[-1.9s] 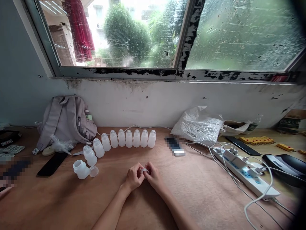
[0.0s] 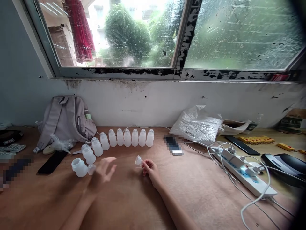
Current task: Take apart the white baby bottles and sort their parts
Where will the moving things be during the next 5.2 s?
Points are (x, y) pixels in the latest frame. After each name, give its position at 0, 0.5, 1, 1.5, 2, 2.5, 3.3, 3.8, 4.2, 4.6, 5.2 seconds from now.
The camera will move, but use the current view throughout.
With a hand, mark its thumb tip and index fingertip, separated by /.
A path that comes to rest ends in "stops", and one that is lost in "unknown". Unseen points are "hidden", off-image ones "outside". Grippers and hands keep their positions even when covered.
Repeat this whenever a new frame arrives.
white baby bottle: (80, 168) (77, 165) (126, 166) (128, 169) (129, 171) (128, 172) (140, 181) (140, 180) (141, 182) (140, 172) (140, 170)
bottle nipple with screw ring: (139, 161) (137, 162) (139, 163) (139, 166) (140, 170) (139, 170) (147, 166) (147, 166) (148, 167) (144, 159) (135, 156)
clear bottle cap: (92, 169) (92, 169) (92, 169) (92, 169) (92, 169) (92, 169) (92, 169) (92, 169) (92, 169) (92, 169) (105, 164)
left hand: (114, 167)/(115, 160) (81, 165)/(72, 162) (129, 170)/(128, 163) (130, 173)/(130, 165) (131, 176)/(131, 166) (130, 174)/(131, 167) (138, 172)/(146, 177) (144, 182)/(145, 180) (147, 185)/(147, 179) (136, 178)/(139, 165) (106, 165)/(104, 158)
right hand: (143, 161)/(143, 164) (142, 162)/(142, 165) (144, 162)/(144, 163) (143, 162)/(143, 164) (143, 162)/(148, 171) (142, 167)/(143, 168) (146, 166)/(140, 162) (145, 166)/(139, 163) (143, 168)/(142, 168) (139, 170)/(137, 165) (140, 171)/(140, 162)

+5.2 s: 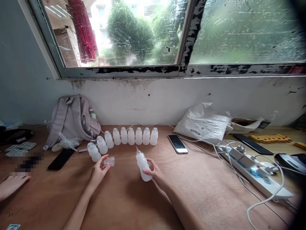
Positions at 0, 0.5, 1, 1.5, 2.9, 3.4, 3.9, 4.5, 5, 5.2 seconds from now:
white baby bottle: (144, 168) (151, 164) (148, 168) (148, 171) (97, 161) (88, 160) stops
bottle nipple with screw ring: (139, 154) (140, 160) (137, 167) (138, 170) hidden hidden hidden hidden hidden hidden
clear bottle cap: (109, 162) (128, 159) (133, 167) (133, 170) (96, 158) (85, 155) stops
left hand: (111, 163)/(109, 156) (129, 163)/(128, 156) (135, 171)/(134, 163) (137, 175)/(137, 168) (103, 161)/(92, 153) (92, 161)/(85, 157) (95, 171)/(87, 165) (131, 175)/(129, 167) (132, 171)/(131, 164) (136, 163)/(136, 156)
right hand: (145, 169)/(144, 160) (151, 162)/(152, 161) (150, 158)/(149, 164) (153, 159)/(149, 167) (140, 169)/(139, 166) (140, 169)/(138, 168) (140, 174)/(135, 173) (138, 176)/(140, 170) (139, 175)/(140, 169) (152, 160)/(152, 155)

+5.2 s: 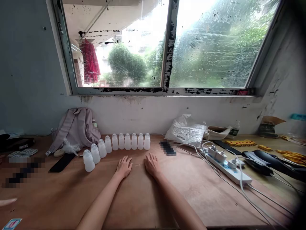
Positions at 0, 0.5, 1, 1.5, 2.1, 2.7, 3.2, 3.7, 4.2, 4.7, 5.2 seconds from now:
white baby bottle: (147, 142) (147, 142) (147, 142) (147, 142) (150, 148) (137, 162) (137, 163) (138, 163) (140, 167) (134, 160) (135, 159)
clear bottle cap: (147, 136) (147, 136) (147, 136) (147, 136) (156, 142) (146, 159) (147, 160) (149, 159) (150, 159) (157, 152) (156, 152)
left hand: (132, 162)/(132, 158) (129, 158)/(128, 154) (130, 160)/(129, 156) (130, 160)/(129, 156) (130, 159)/(130, 155) (136, 159)/(135, 157) (136, 156)/(136, 162) (137, 156)/(136, 162) (140, 167)/(138, 159) (135, 163)/(132, 155) (136, 161)/(131, 156)
right hand: (146, 160)/(146, 156) (162, 150)/(167, 148) (158, 154)/(157, 153) (154, 152)/(154, 144) (150, 143)/(156, 139) (144, 154)/(145, 158) (148, 155)/(148, 161) (151, 156)/(148, 158) (150, 154)/(151, 160) (159, 149)/(160, 151) (152, 150)/(152, 148)

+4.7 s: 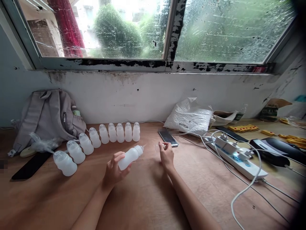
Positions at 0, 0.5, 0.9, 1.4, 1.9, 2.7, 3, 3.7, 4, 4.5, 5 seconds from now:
white baby bottle: (129, 158) (129, 156) (139, 164) (140, 168) (138, 165) (137, 163) (137, 162) (130, 150) (139, 154) (148, 138) (144, 134)
white screw ring: (139, 150) (138, 148) (146, 157) (148, 160) (145, 152) (146, 153) (147, 152) (136, 162) (136, 164) (135, 164) (127, 161)
clear silicone nipple: (143, 147) (143, 145) (144, 146) (146, 147) (148, 148) (150, 150) (150, 150) (137, 160) (137, 161) (137, 162) (130, 159)
left hand: (129, 165)/(125, 156) (130, 161)/(124, 155) (140, 171)/(138, 160) (145, 170)/(142, 173) (133, 162)/(144, 169) (134, 160)/(141, 165) (133, 158)/(140, 165) (129, 155)/(126, 151) (134, 159)/(131, 150) (138, 168)/(137, 159) (131, 163)/(130, 155)
right hand: (160, 143)/(160, 145) (151, 146)/(151, 142) (144, 151)/(145, 150) (145, 150)/(149, 154) (145, 152)/(142, 148) (151, 146)/(151, 149) (152, 146)/(151, 146) (138, 156)/(137, 151) (138, 158)/(138, 154) (145, 140)/(150, 134) (142, 139)/(144, 134)

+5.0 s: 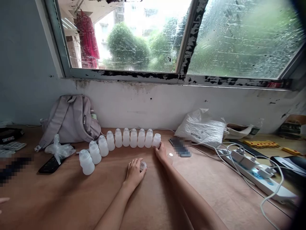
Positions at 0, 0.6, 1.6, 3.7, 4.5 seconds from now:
white screw ring: (143, 166) (141, 164) (144, 163) (116, 157) (116, 157)
clear silicone nipple: (144, 165) (143, 163) (146, 162) (145, 151) (144, 152)
right hand: (155, 146)/(157, 141) (142, 165)/(142, 164) (147, 158)/(149, 161) (150, 166)/(144, 156) (153, 159)/(149, 152)

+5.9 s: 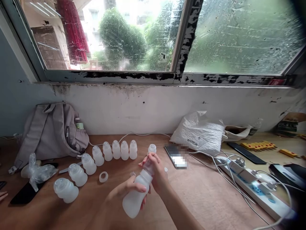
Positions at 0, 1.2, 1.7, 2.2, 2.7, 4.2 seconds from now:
white baby bottle: (136, 195) (137, 173) (135, 197) (133, 190) hidden (143, 152)
clear bottle cap: (150, 165) (157, 175) stops
bottle nipple with screw ring: (147, 174) (141, 167) (145, 172) (144, 171) (146, 164) (147, 189)
left hand: (145, 189)/(153, 192) (139, 181)/(137, 170) (135, 191)/(149, 192) (143, 192)/(150, 182) unknown
right hand: (151, 155)/(150, 156) (138, 166)/(133, 159) (145, 181)/(135, 165) (146, 162)/(148, 165) (149, 160)/(147, 159) (144, 148)/(143, 149)

